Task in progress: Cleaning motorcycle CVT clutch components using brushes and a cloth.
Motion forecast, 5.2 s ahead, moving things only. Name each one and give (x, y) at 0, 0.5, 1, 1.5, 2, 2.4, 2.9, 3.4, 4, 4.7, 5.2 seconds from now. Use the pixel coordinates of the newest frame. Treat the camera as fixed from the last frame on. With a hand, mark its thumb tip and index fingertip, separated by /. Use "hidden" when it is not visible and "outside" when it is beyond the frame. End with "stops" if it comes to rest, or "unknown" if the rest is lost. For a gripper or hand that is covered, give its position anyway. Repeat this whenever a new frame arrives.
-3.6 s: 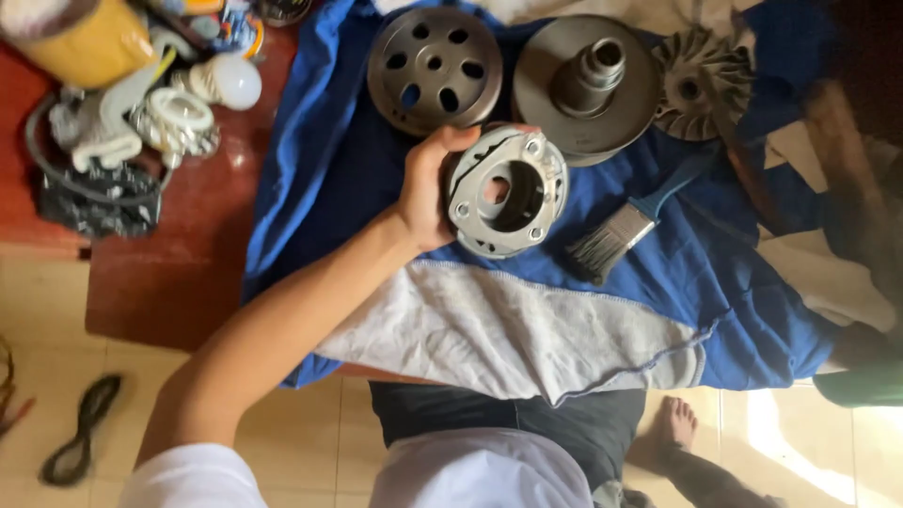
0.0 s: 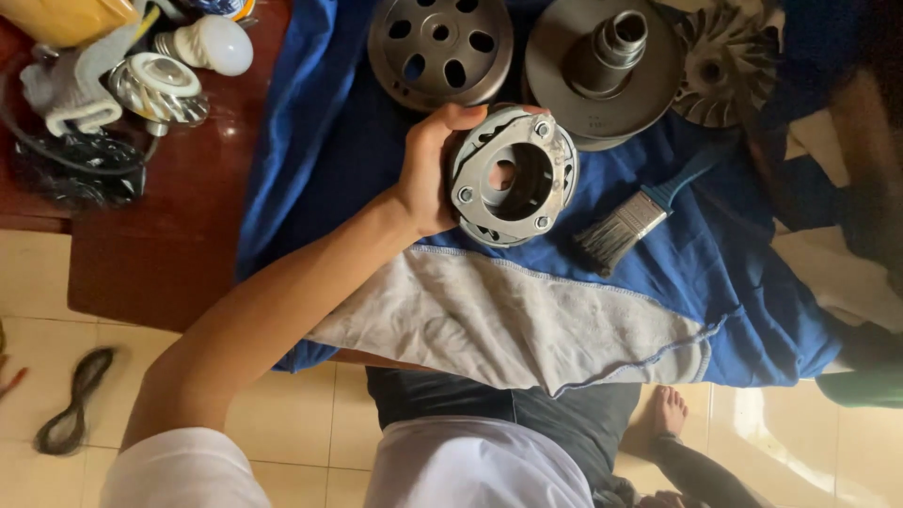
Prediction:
grey metal clutch shoe assembly: (514, 176) (513, 173) (516, 187) (511, 188) (520, 185) (511, 181) (508, 178) (513, 181) (517, 195) (514, 193) (524, 196)
blue-handled paintbrush: (645, 210) (645, 210) (645, 210) (645, 210) (647, 244) (657, 220) (593, 228) (651, 270) (597, 249) (582, 274) (562, 315)
left hand: (474, 109)/(541, 120) (474, 107)/(539, 117) (477, 117)/(546, 127) (473, 122)/(536, 129) (484, 124)/(550, 124) (477, 135)/(548, 115) (466, 125)/(546, 108) (467, 123)/(547, 116) (483, 154)/(551, 122) (464, 123)/(543, 120) (490, 149)/(558, 133)

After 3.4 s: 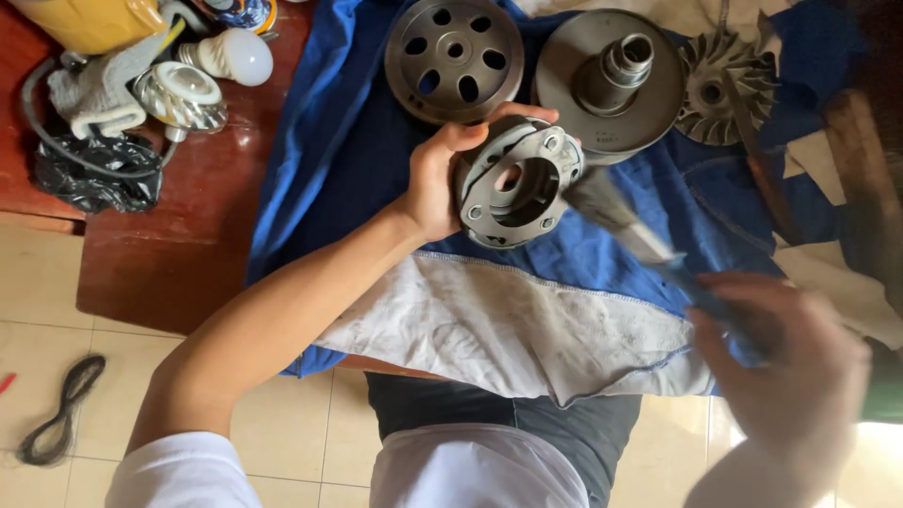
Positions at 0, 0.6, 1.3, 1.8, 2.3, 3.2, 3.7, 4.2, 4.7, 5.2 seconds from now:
grey metal clutch shoe assembly: (518, 182) (523, 195) (519, 193) (529, 196) (522, 200) (530, 195) (537, 202) (539, 214) (541, 210) (547, 212)
blue-handled paintbrush: (656, 254) (604, 232) (602, 245) (587, 284) (497, 355) (545, 315) (566, 269) (608, 251) (614, 271) (604, 291)
left hand: (475, 126)/(551, 120) (491, 155)/(555, 126) (472, 126)/(547, 124) (497, 150)/(561, 136) (491, 154)/(551, 138) (498, 158)/(554, 130) (521, 185)/(571, 135) (529, 223)/(583, 153) (526, 199)/(589, 147) (551, 226)/(575, 143)
right hand: (691, 303)/(722, 285) (604, 253)/(607, 233) (601, 271)/(609, 251) (648, 307)/(653, 293) (546, 349)/(560, 350) (579, 347)/(584, 332) (594, 297)/(600, 282) (626, 287)/(625, 274) (619, 296)/(619, 291) (621, 317)/(625, 309)

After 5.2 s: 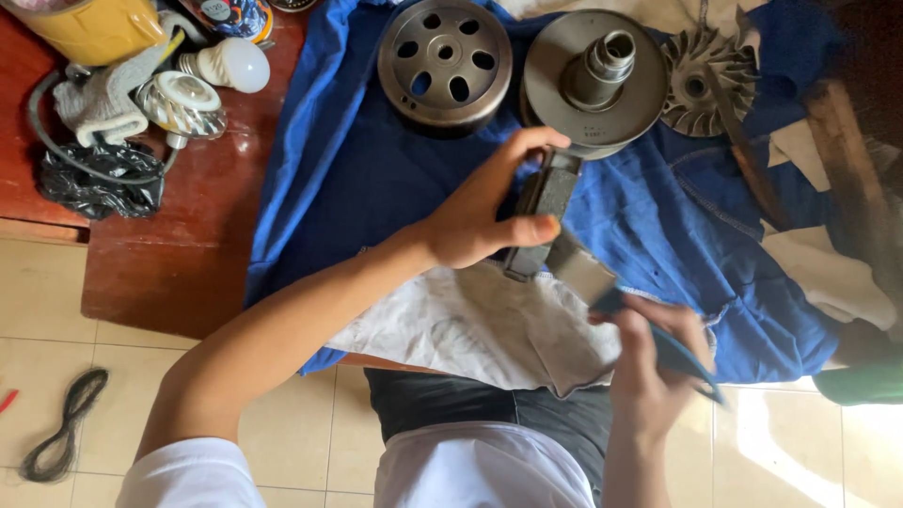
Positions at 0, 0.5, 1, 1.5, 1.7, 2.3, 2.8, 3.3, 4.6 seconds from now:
grey metal clutch shoe assembly: (542, 212) (538, 192) (561, 206) (565, 193) (561, 189) (543, 179) (540, 170) (543, 177) (532, 228)
blue-handled paintbrush: (600, 289) (598, 350) (646, 313) (594, 287) (617, 273) (591, 276) (609, 265) (643, 224) (738, 287)
left hand: (546, 226)/(568, 144) (558, 210)/(548, 133) (565, 217)/(547, 154) (559, 191)/(550, 165) (551, 178)/(536, 176) (492, 133)/(530, 134) (496, 119)/(540, 128) (495, 117)/(537, 118) (456, 213)/(470, 237)
right hand: (617, 314)/(621, 307) (614, 375)/(623, 360) (659, 353)/(669, 336) (616, 317)/(627, 307) (639, 325)/(646, 310) (594, 302)/(598, 285) (612, 301)/(617, 285) (652, 262)/(652, 258) (728, 301)/(770, 272)

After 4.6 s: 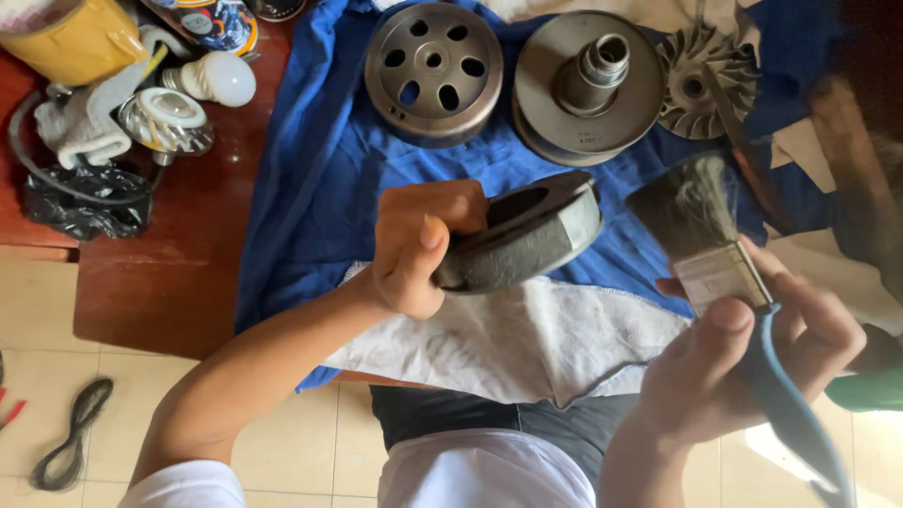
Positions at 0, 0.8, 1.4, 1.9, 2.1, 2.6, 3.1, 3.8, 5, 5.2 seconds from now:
grey metal clutch shoe assembly: (522, 233) (518, 250) (517, 208) (509, 224) (496, 209) (498, 194) (500, 180) (514, 208) (505, 198) (487, 192)
blue-handled paintbrush: (734, 289) (697, 270) (638, 235) (638, 235) (638, 235) hidden hidden hidden hidden hidden
green cloth: (868, 392) (868, 392) (868, 392) (868, 392) (874, 372) (737, 233) (708, 245) (740, 254) (726, 240) (713, 243)
left hand: (441, 220)/(461, 242) (494, 304)/(469, 259) (500, 209)/(478, 207) (493, 218)/(507, 202) (483, 167)/(483, 188) (481, 144)/(491, 183) (442, 124)/(471, 128) (491, 127)/(535, 143) (436, 147)/(493, 152) (409, 137)/(459, 132)
right hand: (724, 303)/(767, 272) (763, 285)/(751, 256) (792, 217)/(808, 200) (889, 274)/(900, 258) (845, 283)/(856, 264) (485, 223)/(482, 178) (536, 205)/(566, 161) (647, 121)/(615, 178) (593, 168)/(578, 145) (547, 222)/(553, 151)

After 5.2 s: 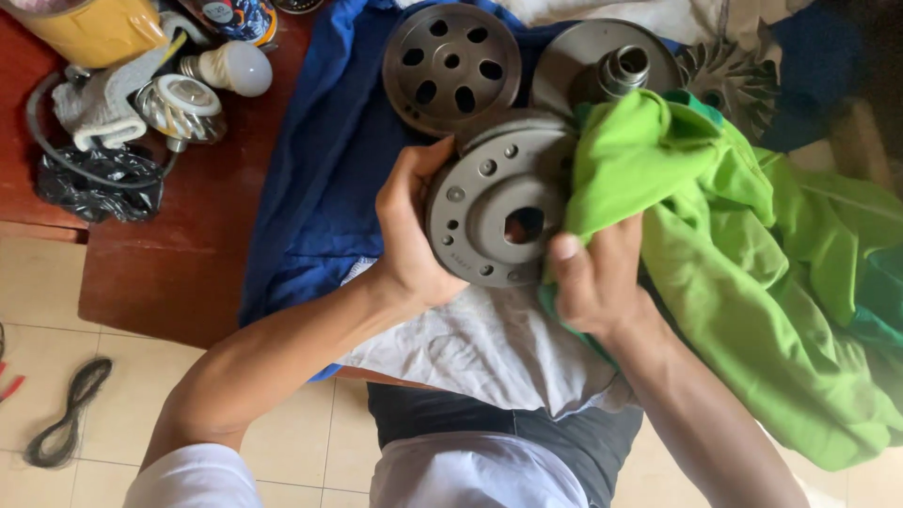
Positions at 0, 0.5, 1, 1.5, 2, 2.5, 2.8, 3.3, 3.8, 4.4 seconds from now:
grey metal clutch shoe assembly: (508, 200) (500, 171) (495, 180) (520, 204) (535, 237) (519, 216) (515, 209) (528, 164) (485, 189) (500, 201)
green cloth: (741, 268) (729, 267) (741, 271) (744, 274) (763, 266) (769, 260) (764, 270) (756, 262) (739, 263) (735, 266)
left hand: (434, 141)/(485, 140) (423, 145)/(468, 142) (422, 161)/(463, 163) (469, 206)/(449, 232) (476, 253)/(469, 256) (529, 197)/(509, 218) (469, 141)/(481, 165) (461, 117)/(527, 125) (441, 174)/(520, 108) (487, 233)/(536, 134)
right hand: (567, 234)/(576, 165) (488, 255)/(510, 214) (556, 222)/(549, 250) (523, 273)/(525, 252) (609, 232)/(582, 175) (562, 203)/(579, 158) (575, 202)/(568, 161) (513, 209)/(534, 160) (469, 271)/(494, 217) (472, 287)/(484, 225)

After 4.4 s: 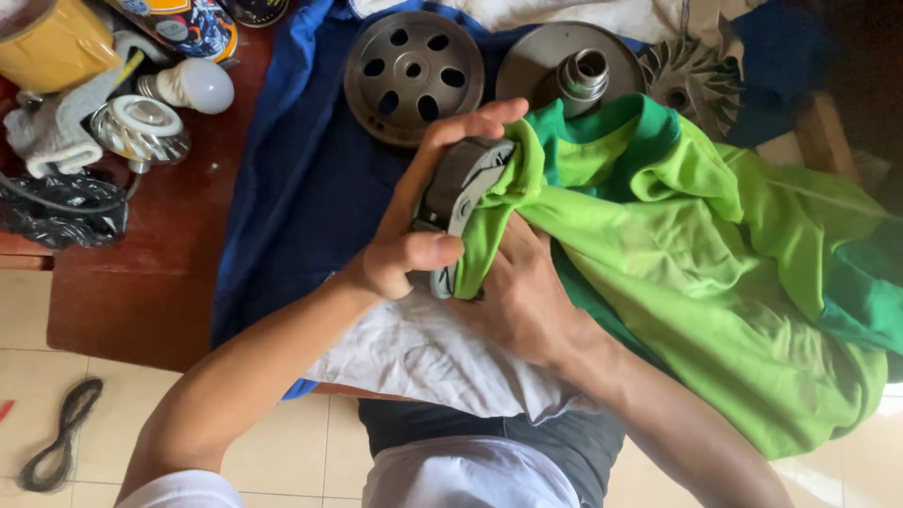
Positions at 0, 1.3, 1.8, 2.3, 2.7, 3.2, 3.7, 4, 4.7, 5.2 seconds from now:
grey metal clutch shoe assembly: (460, 212) (440, 195) (457, 212) (464, 184) (467, 179) (486, 213) (482, 216) (461, 189) (485, 223) (493, 240)
blue-handled paintbrush: hidden (616, 254) (616, 254) (616, 254) (621, 255) (557, 236) (588, 271) (605, 251) stops
green cloth: (698, 261) (734, 230) (787, 255) (857, 289) stops
thin rusty metal blade: hidden hidden hidden (721, 157) (721, 157) (721, 157) (721, 157) (721, 157) (685, 178) (619, 271)
left hand: (447, 245)/(493, 141) (343, 115)/(454, 75) (377, 109)/(501, 98) (407, 110)/(517, 133) (406, 117)/(509, 133) (437, 206)/(514, 137) (438, 216)/(520, 151) (408, 153)/(499, 133) (449, 238)/(521, 151) (451, 265)/(541, 193)
right hand: (449, 295)/(455, 233) (708, 278)/(694, 253) unknown

